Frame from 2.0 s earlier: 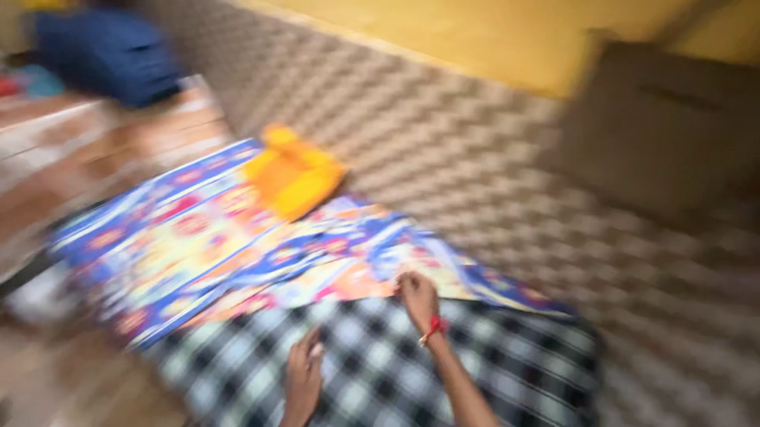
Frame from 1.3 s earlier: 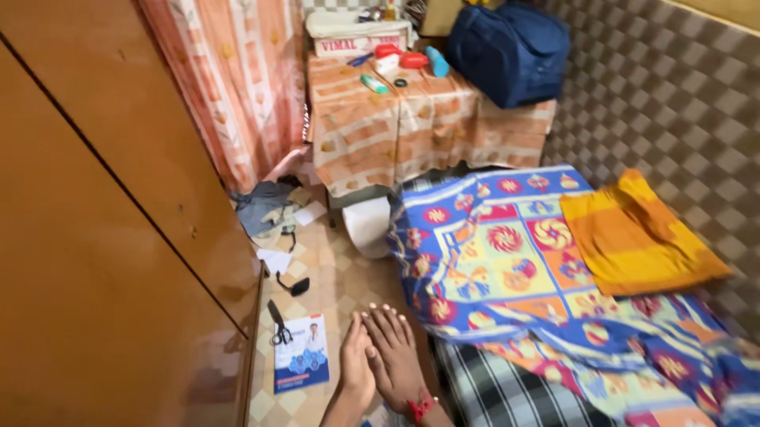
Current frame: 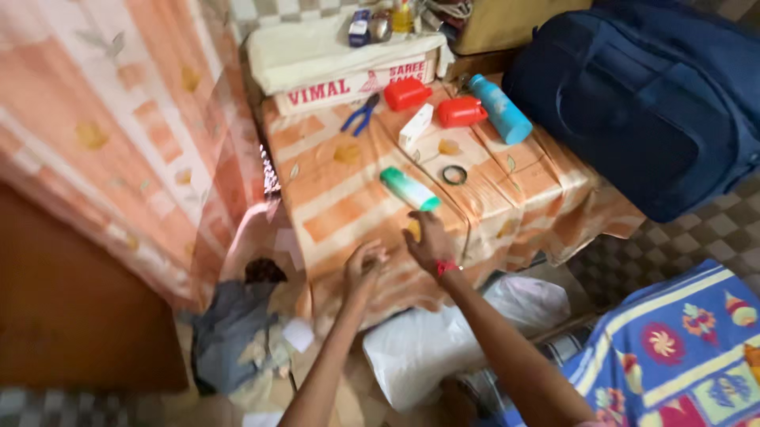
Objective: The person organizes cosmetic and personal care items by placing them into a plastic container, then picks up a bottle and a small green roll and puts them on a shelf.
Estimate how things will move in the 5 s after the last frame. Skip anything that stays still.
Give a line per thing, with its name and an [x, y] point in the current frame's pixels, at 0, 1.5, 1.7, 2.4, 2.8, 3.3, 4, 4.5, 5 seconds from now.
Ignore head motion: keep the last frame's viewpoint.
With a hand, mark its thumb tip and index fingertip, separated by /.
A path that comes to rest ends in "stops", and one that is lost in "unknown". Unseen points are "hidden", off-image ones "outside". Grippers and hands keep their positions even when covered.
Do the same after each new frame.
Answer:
green and white bottle: [410, 190] [535, 255] [671, 399] outside hidden hidden hidden hidden hidden
left hand: [383, 254]/[379, 241] [503, 230]/[506, 213] [629, 351]/[639, 329] outside outside unknown
right hand: [405, 232]/[412, 214] [532, 288]/[566, 270] outside outside unknown

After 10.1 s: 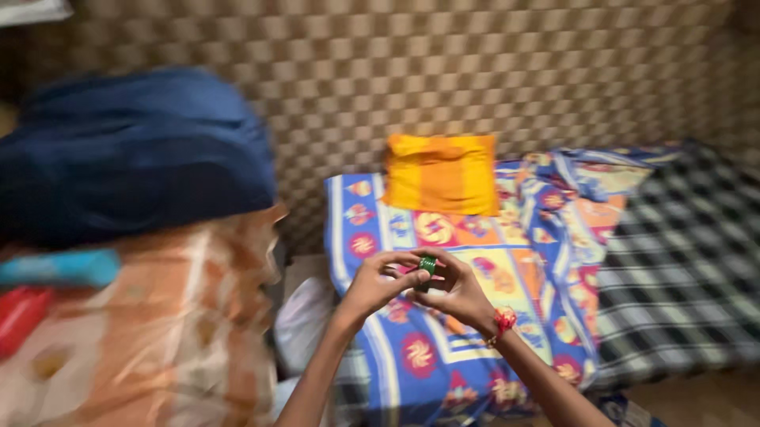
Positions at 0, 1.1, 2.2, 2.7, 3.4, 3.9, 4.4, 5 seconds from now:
stack of green bangles: [426, 269] outside outside outside outside outside outside [737, 56]
left hand: [423, 278]/[421, 270] outside outside outside outside outside outside outside
right hand: [413, 293]/[414, 254] outside outside outside outside outside outside outside

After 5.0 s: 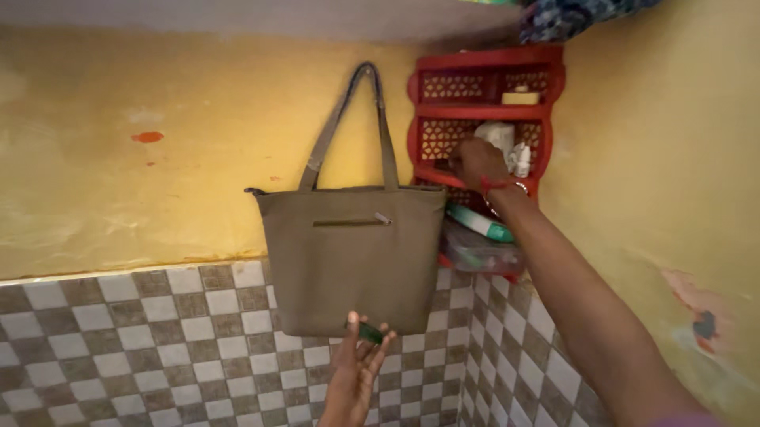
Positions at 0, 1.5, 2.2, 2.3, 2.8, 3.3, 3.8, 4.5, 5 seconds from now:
stack of green bangles: [366, 331] [362, 350] [362, 366] [363, 358] [363, 351] [364, 407] [361, 423] [365, 384] [363, 382]
left hand: [349, 321]/[366, 322] [335, 330]/[363, 333] [339, 345]/[368, 352] [339, 341]/[365, 345] [333, 336]/[358, 335] [351, 385]/[365, 386] [350, 398]/[360, 408] [347, 357]/[379, 347] [339, 361]/[367, 348]
right hand: [455, 164]/[454, 162] [459, 184]/[461, 180] [455, 165]/[457, 166] [426, 175]/[425, 174] [380, 328]/[374, 317] [456, 172]/[454, 169] [453, 180]/[453, 179] [381, 406]/[370, 387] [428, 254]/[428, 245]

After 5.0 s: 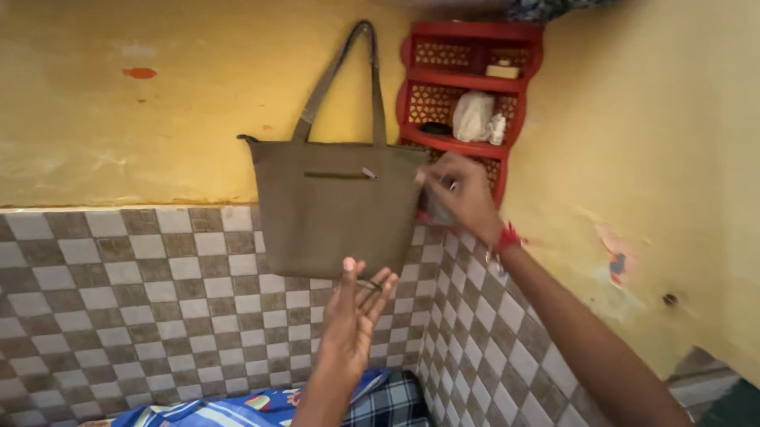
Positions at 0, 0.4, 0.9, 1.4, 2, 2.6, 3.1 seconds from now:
stack of green bangles: [366, 283] [317, 316] [323, 311] [377, 299] [434, 127] [429, 139] [444, 148]
left hand: [346, 265]/[364, 264] [306, 300]/[320, 307] [306, 300]/[326, 300] [343, 282]/[359, 272] [369, 305]/[446, 319] [352, 327]/[407, 326] [282, 373]/[328, 367]
right hand: [423, 179]/[422, 172] [429, 123]/[433, 121] [422, 138]/[417, 135] [377, 311]/[370, 303] [445, 123]/[450, 122] [439, 137]/[449, 133] [472, 183]/[470, 168]

